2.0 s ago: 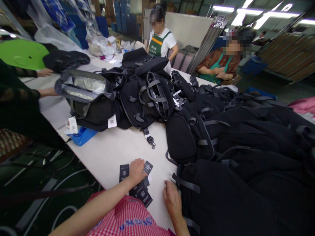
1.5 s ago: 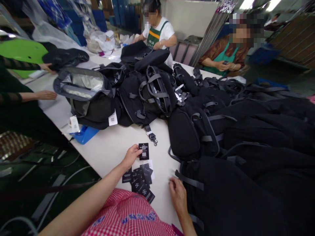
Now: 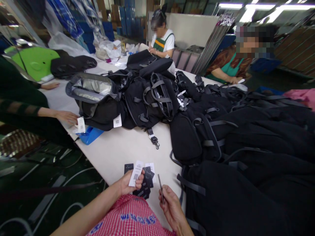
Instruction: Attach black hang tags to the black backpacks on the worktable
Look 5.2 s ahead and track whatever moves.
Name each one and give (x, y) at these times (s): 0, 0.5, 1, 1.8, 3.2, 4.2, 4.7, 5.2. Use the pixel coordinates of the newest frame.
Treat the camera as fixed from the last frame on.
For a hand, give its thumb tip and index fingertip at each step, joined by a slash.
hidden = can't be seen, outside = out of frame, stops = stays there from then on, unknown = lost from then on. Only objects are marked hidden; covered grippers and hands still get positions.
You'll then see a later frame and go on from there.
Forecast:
black hang tag with QR code and white back: (136, 174) (138, 176) (145, 179) (131, 164) (141, 175) (137, 182) (138, 183) (141, 184)
black snowflake hang tag with white back: (161, 188) (170, 188) (157, 183) hidden hidden hidden hidden hidden
left hand: (142, 173)/(144, 174) (144, 175)/(147, 177) (146, 175)/(146, 176) (131, 166)/(131, 165) (141, 175)/(144, 170) (142, 179)/(147, 172) (142, 180)/(148, 172) (141, 176)/(147, 171)
right hand: (163, 189)/(162, 189) (168, 192)/(165, 185) (162, 185)/(160, 187) (169, 189)/(168, 189) (156, 180)/(153, 180) (153, 177)/(147, 176) (153, 177)/(147, 176) (154, 180)/(149, 182)

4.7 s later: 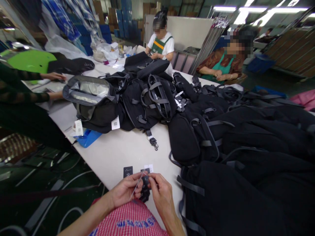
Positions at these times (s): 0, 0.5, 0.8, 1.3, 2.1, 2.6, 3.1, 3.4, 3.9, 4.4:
black hang tag with QR code and white back: (136, 186) (139, 187) (139, 190) (140, 188) (146, 194) (149, 197) (153, 191) (154, 193) stops
black snowflake hang tag: (128, 172) (128, 172) (128, 172) (128, 172) (124, 177) (124, 181) (122, 189) (125, 186) (123, 189) (123, 181)
left hand: (141, 182)/(146, 174) (140, 179)/(146, 173) (138, 187)/(149, 177) (140, 189)/(150, 178) (127, 177)/(131, 167) (123, 178)/(126, 175) (122, 184)/(122, 189) (122, 189)/(122, 195) (122, 185)/(123, 189) (125, 174)/(127, 173)
right hand: (151, 179)/(146, 179) (153, 182)/(148, 184) (148, 184)/(144, 187) (149, 184)/(145, 188) (152, 186)/(150, 184) (156, 185)/(154, 180) (160, 183)/(160, 178) (161, 184)/(160, 179) (160, 184)/(160, 180) (161, 184)/(160, 182)

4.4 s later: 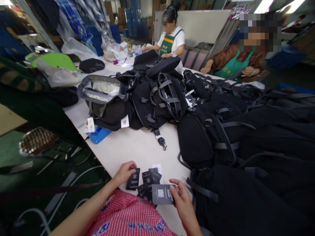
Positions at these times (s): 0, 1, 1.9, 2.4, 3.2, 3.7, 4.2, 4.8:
black hang tag with QR code and white back: (162, 194) (161, 192) (159, 189) (156, 190) (153, 185) (155, 185) (139, 162) (149, 193)
black snowflake hang tag with white back: hidden hidden hidden (159, 196) (159, 194) (159, 198) (163, 193) (156, 189)
black snowflake hang tag: (133, 178) hidden (139, 172) stops
left hand: (134, 172)/(136, 170) (146, 180)/(148, 170) (156, 199)/(164, 184) (152, 194)/(159, 183) (150, 195)/(156, 176) (152, 199)/(158, 179) (142, 170)/(139, 167) (154, 186)/(154, 188)
right hand: (171, 185)/(170, 183) (170, 183)/(170, 183) (164, 192)/(164, 176) (164, 190)/(162, 177) (165, 186)/(163, 180) (162, 186)/(163, 190) (170, 182)/(169, 185) (162, 179)/(162, 182)

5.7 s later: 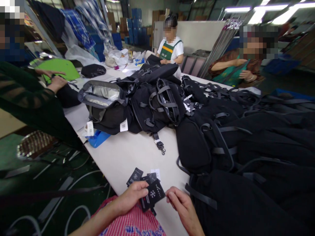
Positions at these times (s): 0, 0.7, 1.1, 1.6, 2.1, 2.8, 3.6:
black hang tag with QR code and white back: (145, 199) (142, 206) (145, 207) (147, 199) (148, 191) stops
black snowflake hang tag with white back: (154, 194) (152, 199) (154, 197) (155, 195) (151, 189) (145, 180) (144, 183)
left hand: (151, 192)/(151, 194) (151, 196)/(151, 200) (153, 194)/(152, 198) (153, 201)/(157, 187) (151, 191)/(159, 188) (147, 190)/(158, 184) (147, 195)/(158, 184)
right hand: (168, 190)/(166, 199) (165, 190)/(167, 202) (163, 201)/(160, 180) (163, 187)/(163, 200) (167, 185)/(162, 190) (169, 186)/(164, 186) (168, 187)/(163, 187)

